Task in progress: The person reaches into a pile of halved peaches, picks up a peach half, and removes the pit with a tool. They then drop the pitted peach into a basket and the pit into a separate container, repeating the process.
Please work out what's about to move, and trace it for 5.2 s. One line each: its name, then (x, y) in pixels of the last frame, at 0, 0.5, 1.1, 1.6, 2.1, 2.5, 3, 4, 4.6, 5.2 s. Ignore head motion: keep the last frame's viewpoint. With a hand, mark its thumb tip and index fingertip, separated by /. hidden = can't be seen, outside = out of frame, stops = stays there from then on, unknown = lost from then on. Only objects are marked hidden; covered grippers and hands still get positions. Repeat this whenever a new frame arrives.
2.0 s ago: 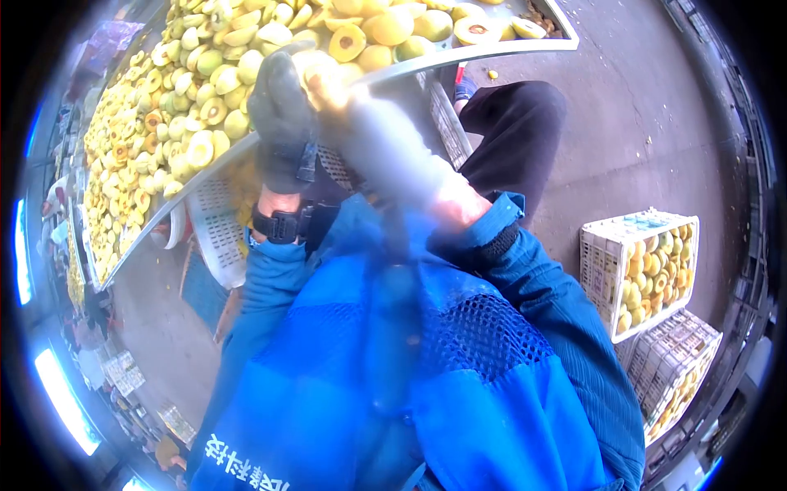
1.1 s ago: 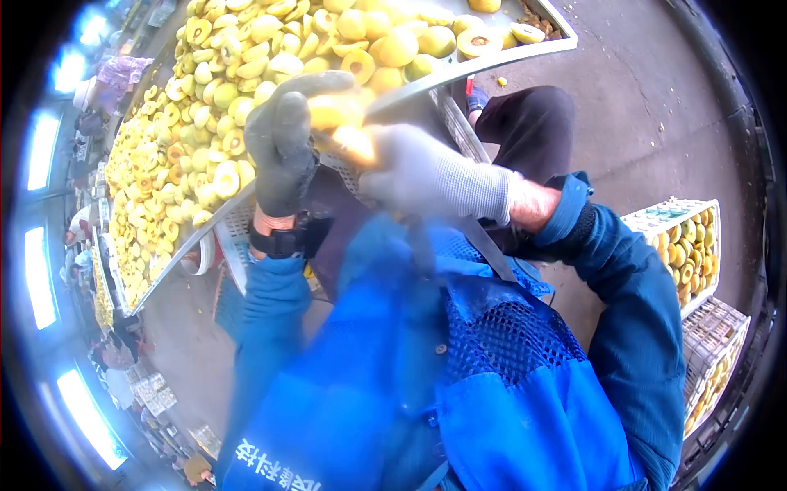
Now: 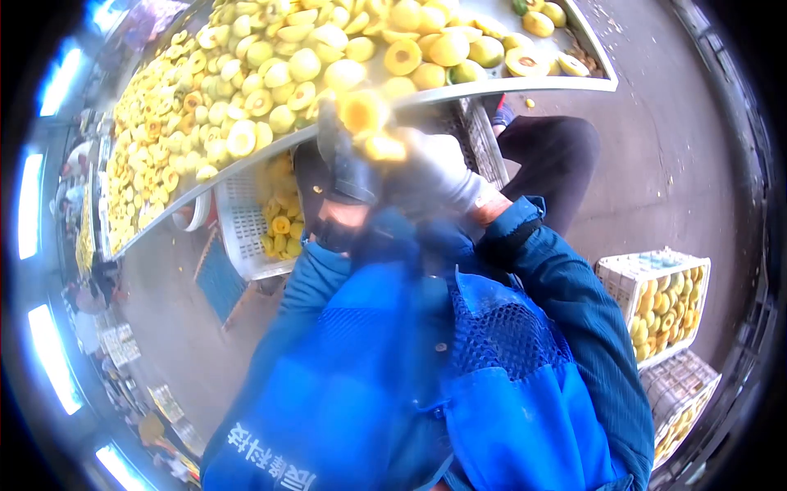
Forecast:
pitting tool with wooden handle: (385, 147) (397, 159) (430, 165) (401, 96) (412, 106) (421, 107) (425, 122) (446, 163) (415, 90) (397, 111)
yellow peach half: (363, 113) (261, 174) hidden hidden hidden hidden hidden hidden hidden hidden
yellow peach half: hidden hidden (358, 69) (361, 81) (374, 94) (389, 83) (403, 85) hidden hidden hidden
yellow peach half: hidden hidden hidden hidden hidden hidden hidden (322, 104) (353, 83) (369, 89)
left hand: (331, 110)/(352, 98) (253, 177)/(246, 170) (375, 79)/(355, 53) (361, 90)/(360, 59) (339, 125)/(339, 100) (367, 86)/(371, 62) (403, 91)/(420, 46) (247, 160)/(238, 152) (355, 86)/(349, 69) (341, 84)/(350, 63)
right hand: (392, 161)/(390, 142) (412, 164)/(401, 155) (432, 180)/(433, 163) (398, 118)/(408, 106) (421, 133)/(425, 117) (421, 142)/(427, 139) (424, 153)/(418, 155) (443, 176)/(449, 162) (399, 106)/(402, 100) (398, 138)/(404, 127)

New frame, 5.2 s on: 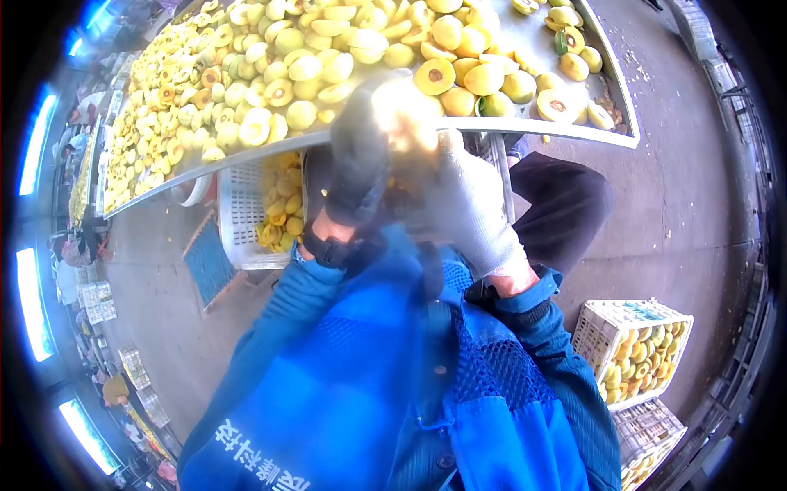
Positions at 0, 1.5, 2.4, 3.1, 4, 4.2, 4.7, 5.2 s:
pitting tool with wooden handle: (425, 139) (439, 180) (444, 174) (463, 189) (399, 135) (398, 138) (420, 157) (421, 173)
yellow peach half: (405, 114) (443, 146) (335, 93) hidden hidden hidden hidden hidden
yellow peach half: (434, 76) (434, 76) (434, 76) (439, 75) (370, 116) (369, 116) (403, 136) (418, 138)
left hand: (378, 104)/(389, 81) (415, 153)/(425, 111) (287, 94)/(324, 75) (442, 79)/(421, 44) (350, 124)/(361, 98) (352, 135)/(361, 107) (393, 117)/(403, 96) (380, 114)/(410, 100)
right hand: (421, 167)/(430, 157) (432, 219)/(421, 205) (451, 188)/(459, 179) (463, 199)/(474, 193) (401, 164)/(412, 150) (405, 169)/(416, 156) (435, 199)/(446, 166) (413, 212)/(418, 199)

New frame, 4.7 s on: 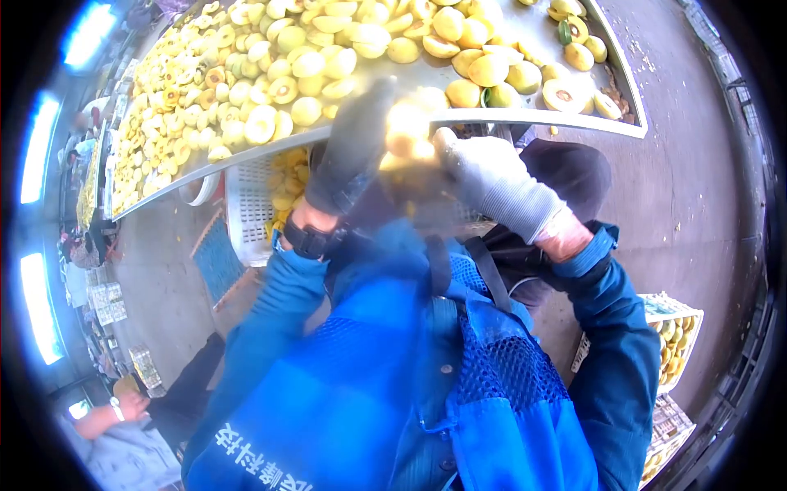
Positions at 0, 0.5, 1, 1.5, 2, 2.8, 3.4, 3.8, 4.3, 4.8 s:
pitting tool with wooden handle: (425, 149) (427, 165) (415, 157) (428, 165) (439, 174) (448, 174) (479, 164) (455, 129) (457, 141) (462, 166)
yellow peach half: (407, 128) (426, 130) (429, 103) (444, 119) (453, 146) (253, 171) hidden hidden hidden hidden
yellow peach half: (429, 101) (429, 101) (429, 101) (429, 101) (429, 101) (429, 101) (425, 91) (421, 103) (444, 114) (382, 108)
left hand: (396, 109)/(406, 88) (382, 105)/(413, 91) (345, 81)/(399, 64) (352, 91)/(416, 86) (410, 122)/(401, 77) (321, 105)/(301, 86) (427, 72)/(427, 55) (398, 137)/(389, 100) (408, 137)/(418, 109) (371, 110)/(385, 94)
right hand: (441, 190)/(452, 157) (419, 204)/(424, 191) (402, 185)/(399, 166) (428, 207)/(416, 198) (435, 196)/(444, 195) (449, 188)/(456, 179) (473, 179)/(477, 168) (456, 155)/(460, 133) (448, 169)/(461, 160) (459, 186)/(451, 181)

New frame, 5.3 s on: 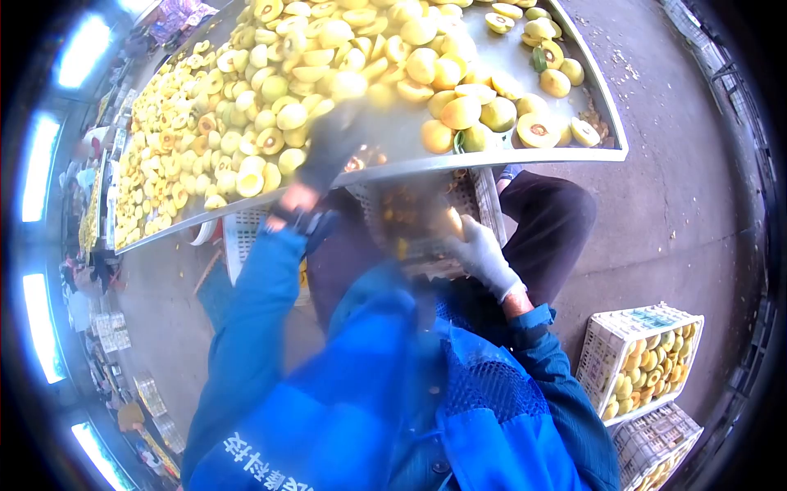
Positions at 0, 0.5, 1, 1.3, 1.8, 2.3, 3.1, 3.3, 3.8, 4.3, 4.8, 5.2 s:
pitting tool with wooden handle: (454, 222) (477, 154) (419, 196) (411, 203) (422, 206) (436, 218) (411, 228) (411, 234) (399, 228) (429, 229) (500, 190) (438, 177)
yellow peach half: hidden (413, 115) (361, 179) (367, 205) (390, 202) (409, 220) (410, 228) (411, 238) (346, 175) (275, 231) hidden hidden
yellow peach half: (437, 135) (437, 135) (437, 135) (437, 135) (437, 135) (437, 135) (437, 135) (437, 135) (437, 135) (437, 135) (463, 175) (394, 169)
left hand: (366, 115)/(361, 101) (407, 114)/(401, 93) (378, 195)/(329, 152) (361, 189)/(359, 150) (379, 196)/(373, 154) (403, 210)/(405, 161) (380, 201)/(415, 183) (394, 204)/(416, 201) (348, 207)/(339, 184) (396, 130)/(389, 102) (446, 177)/(467, 147) (361, 172)/(389, 141)
right hand: (448, 236)/(456, 229) (457, 176)/(456, 166) (407, 213)/(410, 186) (413, 227)/(422, 211) (425, 241)/(441, 215) (435, 256)/(437, 242) (410, 256)/(415, 246) (404, 262)/(402, 257) (393, 263)/(390, 244) (435, 249)/(432, 234) (482, 190)/(477, 179) (422, 204)/(434, 172)

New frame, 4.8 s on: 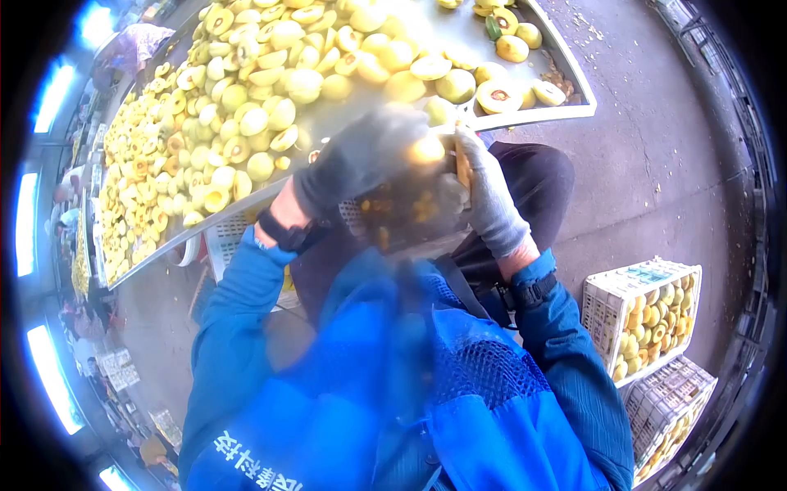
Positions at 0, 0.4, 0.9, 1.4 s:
pitting tool with wooden handle: (462, 157) (394, 153) (389, 176) (371, 225)
yellow peach half: (424, 150) (351, 154) (354, 167) (364, 153)
left hand: (404, 153)/(419, 118) (314, 159)/(340, 126) (335, 195)/(331, 142) (349, 160)/(348, 126)
right hand: (443, 160)/(437, 151) (381, 183)/(390, 149) (397, 199)/(406, 192) (389, 254)/(373, 269)

